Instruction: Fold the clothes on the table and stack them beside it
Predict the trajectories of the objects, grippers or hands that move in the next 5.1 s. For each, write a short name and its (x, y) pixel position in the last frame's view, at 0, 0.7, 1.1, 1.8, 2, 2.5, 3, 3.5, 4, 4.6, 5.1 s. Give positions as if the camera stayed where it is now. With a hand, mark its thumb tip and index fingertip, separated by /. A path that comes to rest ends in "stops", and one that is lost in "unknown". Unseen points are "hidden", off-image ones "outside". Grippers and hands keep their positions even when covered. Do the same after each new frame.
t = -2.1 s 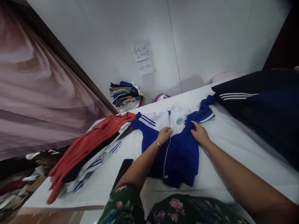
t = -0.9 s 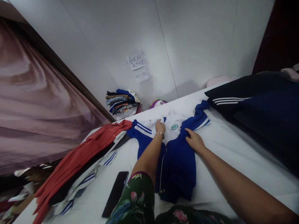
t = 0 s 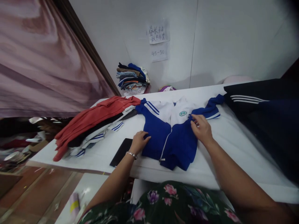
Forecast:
blue and white zip jacket: (171, 129) (170, 132) (169, 133) (164, 131) (165, 131) (166, 130) (167, 130) stops
left hand: (150, 136)/(149, 134) (154, 155)/(155, 149) (151, 150)/(153, 151) (152, 150)/(154, 151) (153, 152)/(156, 151) (141, 141)/(140, 137) (142, 143)/(141, 137) (143, 141)/(140, 137) (162, 130)/(161, 124) (202, 150)/(203, 141) (206, 140)/(208, 137)
right hand: (191, 123)/(189, 115) (166, 169)/(161, 161) (169, 163)/(170, 168) (168, 158)/(165, 160) (166, 169)/(161, 164) (202, 123)/(201, 119) (212, 106)/(216, 106) (224, 102)/(222, 103) (240, 104)/(231, 104) (243, 103)/(238, 102) (231, 105)/(229, 109)

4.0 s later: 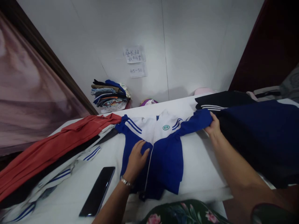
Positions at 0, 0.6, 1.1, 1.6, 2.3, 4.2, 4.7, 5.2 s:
blue and white zip jacket: (154, 147) (154, 146) (155, 146) (156, 148) (160, 150) (151, 150) stops
left hand: (148, 149)/(147, 142) (190, 163)/(189, 153) (192, 152)/(193, 148) (188, 190)/(187, 180) (168, 130)/(169, 129) (131, 102)/(136, 102) (156, 151)/(161, 148) (166, 155)/(165, 145)
right hand: (210, 113)/(204, 113) (211, 112)/(209, 112) (204, 115)/(203, 118) (206, 115)/(206, 115) (176, 146)/(169, 141) (163, 151)/(162, 144) (169, 147)/(170, 137) (167, 165)/(167, 150)

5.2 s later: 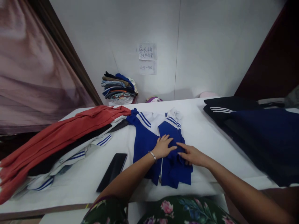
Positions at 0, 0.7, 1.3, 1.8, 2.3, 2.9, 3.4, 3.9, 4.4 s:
blue and white zip jacket: (161, 142) (162, 142) (162, 141) (163, 141) (182, 146) (182, 148) (181, 148) (168, 137) (171, 136)
left hand: (176, 147)/(173, 139) (180, 162)/(183, 153) (194, 186)/(186, 159) (178, 169)/(180, 160) (196, 181)/(199, 175) (153, 145)/(147, 140) (153, 148)/(150, 144) (146, 123)/(145, 121) (153, 137)/(151, 135)
right hand: (177, 155)/(176, 143) (170, 126)/(170, 123) (175, 119)/(180, 115) (181, 122)/(183, 113) unknown

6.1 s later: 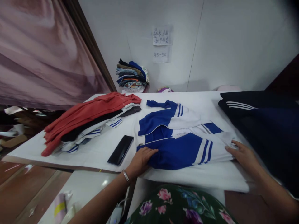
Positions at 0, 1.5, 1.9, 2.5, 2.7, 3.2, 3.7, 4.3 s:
left hand: (147, 161)/(158, 151) (149, 142)/(154, 141) (151, 139)/(152, 140) (157, 127)/(154, 121) stops
right hand: (226, 147)/(229, 143) (219, 127)/(212, 126) unknown

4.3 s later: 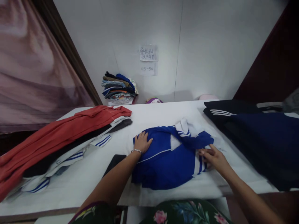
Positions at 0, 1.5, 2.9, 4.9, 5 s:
blue and white zip jacket: (174, 153) (175, 155) (178, 159) stops
left hand: (152, 138)/(148, 133) (145, 135)/(141, 129) (167, 146)/(173, 148) (139, 153)/(143, 151) (138, 153)/(143, 151)
right hand: (201, 151)/(202, 149) (202, 159)/(202, 143) (180, 140)/(177, 129) (200, 129)/(197, 130) (202, 128)/(198, 128)

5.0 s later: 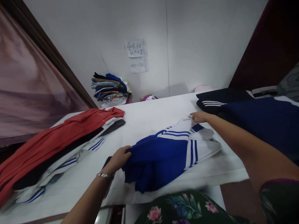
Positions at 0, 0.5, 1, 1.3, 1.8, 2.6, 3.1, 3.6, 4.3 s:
left hand: (130, 154)/(135, 151) (129, 155)/(134, 152) (133, 149)/(133, 149) (135, 149)/(133, 145) (137, 148)/(133, 147) (126, 160)/(125, 160) (142, 174)/(141, 178) (138, 172)/(131, 167) (140, 160)/(129, 152)
right hand: (194, 121)/(190, 122) (190, 122)/(187, 122) (190, 121)/(193, 123) (190, 122)/(189, 119) (178, 136)/(177, 130) (174, 149)/(171, 141) stops

